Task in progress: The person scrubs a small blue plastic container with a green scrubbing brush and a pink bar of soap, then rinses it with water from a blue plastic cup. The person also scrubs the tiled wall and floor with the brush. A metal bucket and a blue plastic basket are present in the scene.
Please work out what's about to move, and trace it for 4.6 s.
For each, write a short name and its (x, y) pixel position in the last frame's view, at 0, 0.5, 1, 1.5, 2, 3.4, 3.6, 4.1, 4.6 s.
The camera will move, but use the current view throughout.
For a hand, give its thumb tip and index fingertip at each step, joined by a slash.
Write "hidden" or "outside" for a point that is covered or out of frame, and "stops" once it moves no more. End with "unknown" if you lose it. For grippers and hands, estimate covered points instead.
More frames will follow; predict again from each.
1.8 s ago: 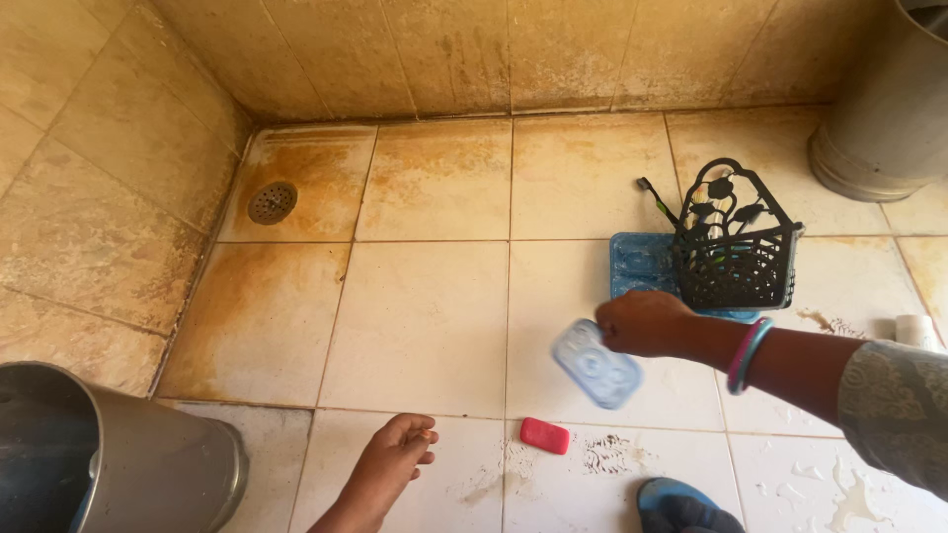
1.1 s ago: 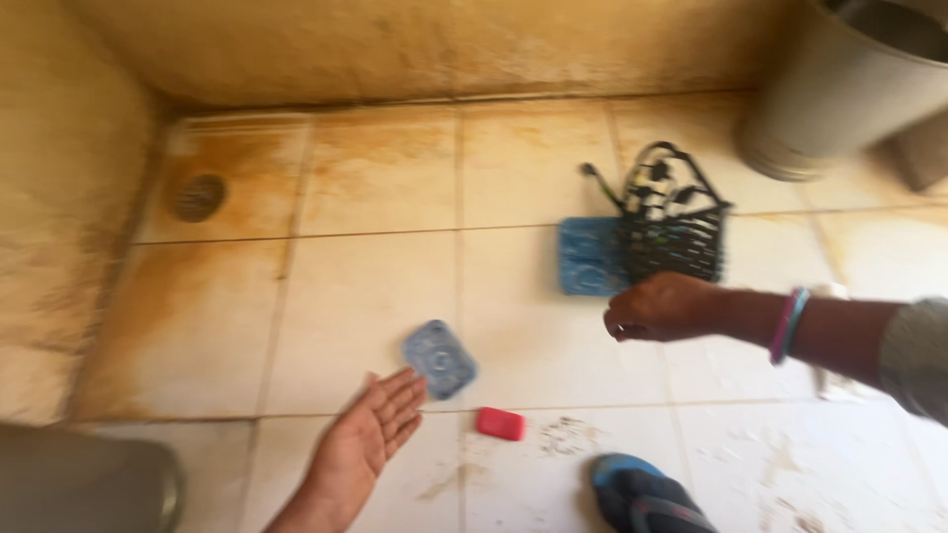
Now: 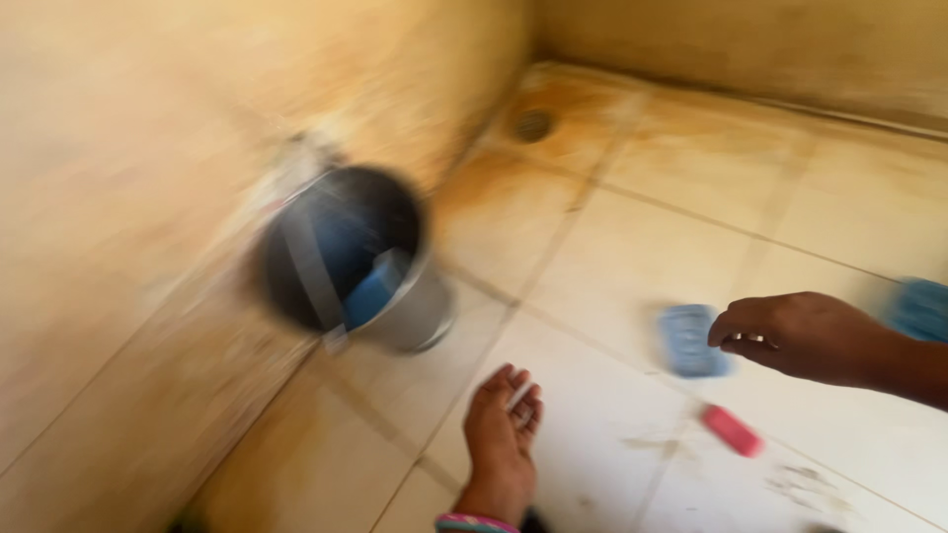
black scrubbing brush with green bristles: hidden (245, 478) (201, 513) (189, 508) (293, 390) (343, 175) (346, 151) (342, 188) (356, 188)
left hand: (504, 381)/(508, 368) (335, 479)/(340, 464) (200, 518)/(204, 520) (187, 529)/(197, 531) (270, 399)/(271, 394) (309, 165)/(325, 152) (335, 145)/(351, 144) (294, 168)/(296, 154) (313, 158)/(328, 161)
right hand: (732, 352)/(714, 344) (434, 420)/(421, 394) (298, 486)/(288, 469) (438, 400)/(426, 391) (425, 286)/(438, 270) (306, 144)/(316, 149) (355, 146)/(332, 162) (332, 152)/(332, 166) (320, 175)/(308, 156)

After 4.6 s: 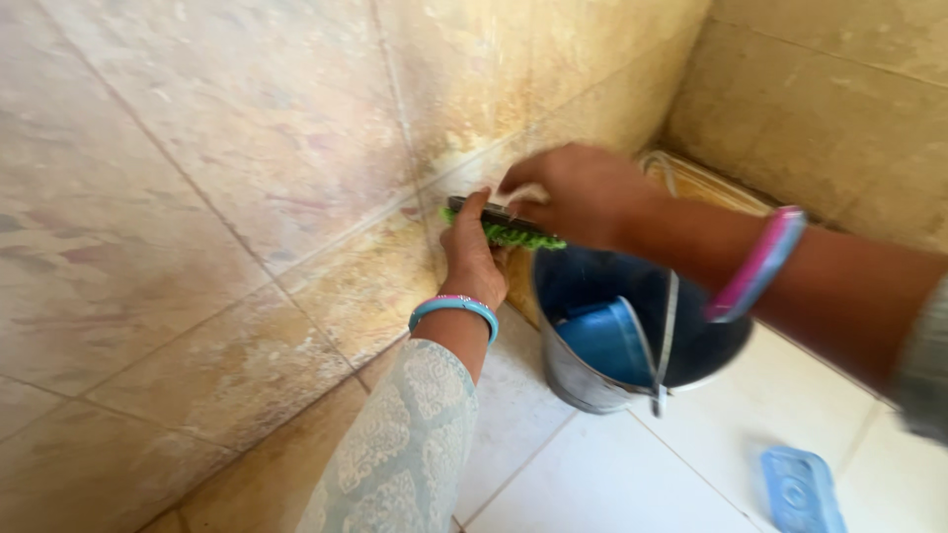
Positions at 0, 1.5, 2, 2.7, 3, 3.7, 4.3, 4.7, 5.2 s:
small translucent blue soap dish: (800, 493) (800, 493) (800, 493) (741, 471) (794, 471) (779, 476) (774, 448) (774, 448) (793, 455)
black scrubbing brush with green bristles: (504, 227) (748, 209) (906, 507) outside (834, 481) (833, 478) (826, 472) (890, 451) (830, 474)
left hand: (483, 186)/(487, 192) (766, 183)/(711, 151) (867, 474)/(836, 446) (712, 435)/(726, 448) (753, 427)/(780, 436) (717, 415)/(763, 436) (714, 389)/(753, 416) (741, 389)/(753, 419) (717, 393)/(775, 427)
right hand: (519, 208)/(508, 186) (817, 389)/(842, 278) (928, 498)/(902, 487) outside/(926, 461) (853, 505)/(845, 429) (837, 500)/(830, 434) (825, 516)/(825, 445) (883, 475)/(881, 416) (843, 504)/(836, 439)

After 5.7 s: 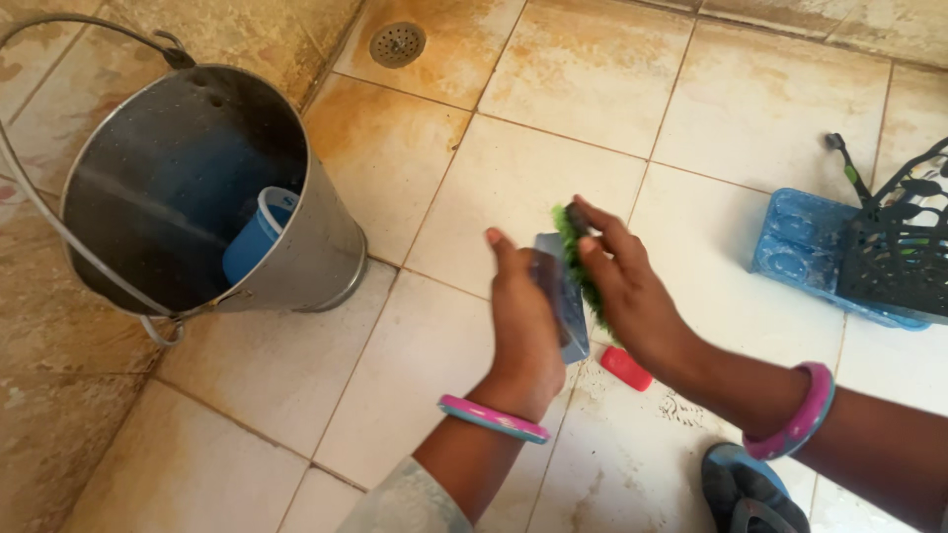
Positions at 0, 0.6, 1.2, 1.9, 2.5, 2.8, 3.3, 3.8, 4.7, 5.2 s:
small translucent blue soap dish: (563, 296) (566, 231) (551, 263) (527, 274) (513, 274) (521, 275) (549, 254) (523, 265) (554, 288) (539, 256)
black scrubbing brush with green bristles: (585, 264) (596, 299) (633, 229) (584, 229) (558, 257) (563, 262) (586, 224) (578, 243) (581, 250) (596, 251)
left hand: (485, 234)/(555, 261) (549, 195)/(583, 240) (493, 215)/(531, 236) (427, 224)/(526, 260) (412, 229)/(514, 267) (463, 226)/(517, 263) (545, 265)/(553, 245) (535, 263)/(539, 243) (520, 247)/(548, 236) (510, 256)/(523, 240)
right hand: (579, 244)/(568, 206) (619, 244)/(607, 207) (637, 190)/(629, 164) (572, 282)/(538, 206) (557, 301)/(519, 230) (564, 307)/(527, 241) (598, 243)/(574, 186) (586, 266)/(560, 203) (578, 287)/(557, 217) (576, 281)/(590, 196)

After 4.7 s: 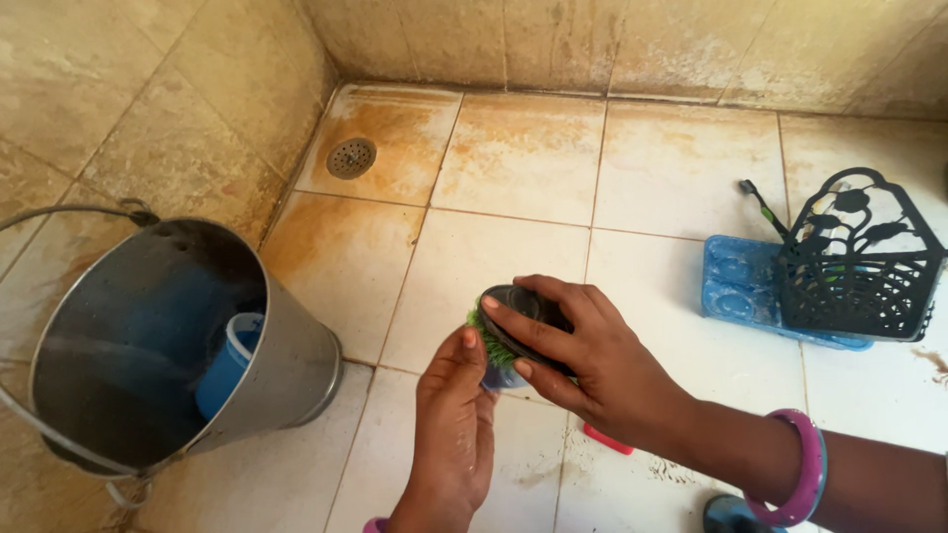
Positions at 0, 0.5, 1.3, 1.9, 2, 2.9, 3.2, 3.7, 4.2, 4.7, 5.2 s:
small translucent blue soap dish: (504, 367) (489, 338) (488, 328) (489, 334) (493, 340) (502, 389) stops
black scrubbing brush with green bristles: (521, 329) (538, 326) (542, 327) (534, 343) (542, 329) (516, 400) (515, 402) (513, 376) (521, 380) (521, 369) (516, 397)
left hand: (469, 334)/(495, 317) (465, 340)/(475, 323) (454, 340)/(466, 339) (457, 344)/(469, 340) (461, 349)/(473, 345) (521, 437)/(463, 374) (513, 431)/(463, 366) (522, 435)/(466, 366) stops
right hand: (526, 362)/(496, 304) (524, 356)/(523, 278) (521, 354)/(519, 283) (524, 378)/(514, 303) (535, 366)/(523, 297) (528, 428)/(496, 401) (516, 437)/(501, 411) (534, 399)/(503, 387) (530, 411)/(508, 409) (534, 397)/(504, 389) (532, 423)/(503, 414)

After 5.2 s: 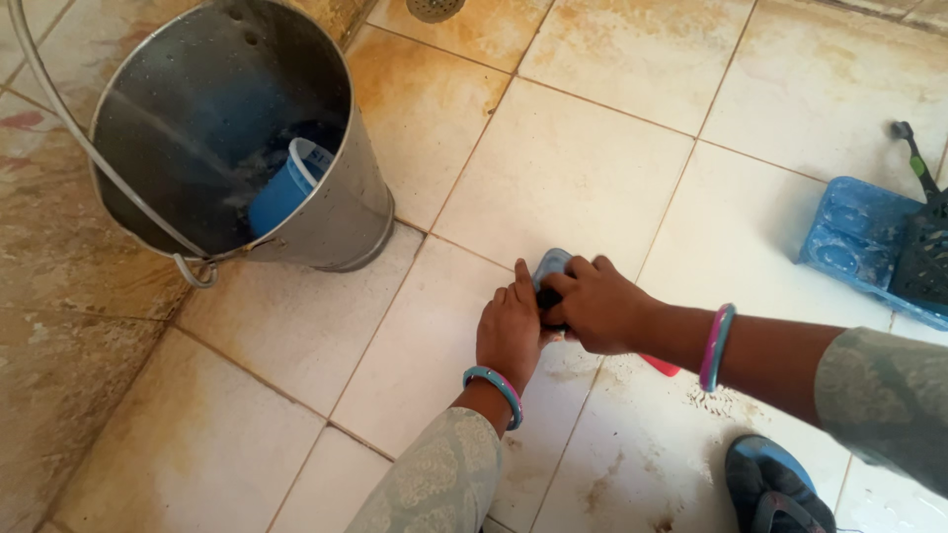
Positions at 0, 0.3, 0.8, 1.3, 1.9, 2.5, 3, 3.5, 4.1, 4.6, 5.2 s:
small translucent blue soap dish: (551, 284) (551, 287) (558, 272) (543, 267) (540, 276) (535, 275) (522, 278) (501, 317) (475, 289) (526, 310) (529, 309)
black scrubbing brush with green bristles: (564, 301) (569, 287) (625, 263) (624, 246) (567, 279) (610, 206) (558, 265) (589, 272) (583, 276) (569, 275) (534, 334)
left hand: (557, 341)/(517, 261) (558, 340)/(516, 262) (562, 337)/(548, 300) (529, 281)/(529, 288) (470, 248)/(529, 277) (500, 234)/(519, 258) (488, 244)/(518, 239) (469, 286)/(470, 293) (495, 334)/(437, 287) (536, 354)/(492, 304) (528, 353)/(497, 312)
right hand: (576, 329)/(545, 315) (565, 329)/(553, 311) (619, 239)/(601, 229) (620, 231)/(607, 213) (571, 310)/(539, 258) (598, 224)/(589, 174) (563, 311)/(526, 262) (580, 290)/(562, 253) (570, 258)/(567, 253) (565, 281)/(552, 244) (545, 364)/(507, 332)

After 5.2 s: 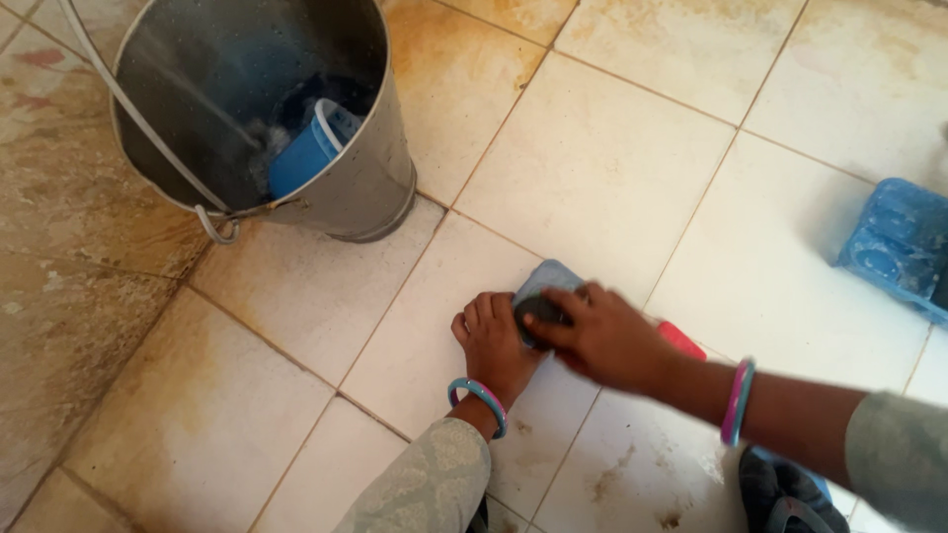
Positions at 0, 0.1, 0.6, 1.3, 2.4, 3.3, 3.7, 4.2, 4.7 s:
small translucent blue soap dish: (547, 296) (540, 306) (543, 300) (547, 294) (539, 286) (545, 283) (555, 270) (562, 307) (569, 294)
black scrubbing brush with green bristles: (551, 321) (565, 287) (569, 272) (551, 316) (573, 278) (578, 264) (599, 238) (594, 296) (566, 320)
left hand: (542, 340)/(514, 296) (549, 345)/(514, 297) (548, 343)/(513, 298) (545, 346)/(514, 296) (551, 306)/(529, 280) (554, 316)/(533, 298) (540, 309)/(530, 287) (550, 339)/(537, 259) (547, 332)/(518, 248)
right hand: (561, 353)/(524, 317) (572, 322)/(538, 287) (573, 310)/(542, 274) (564, 349)/(525, 313) (576, 315)/(542, 274) (583, 303)/(550, 271) (598, 270)/(573, 229) (587, 330)/(570, 283) (570, 351)/(543, 327)

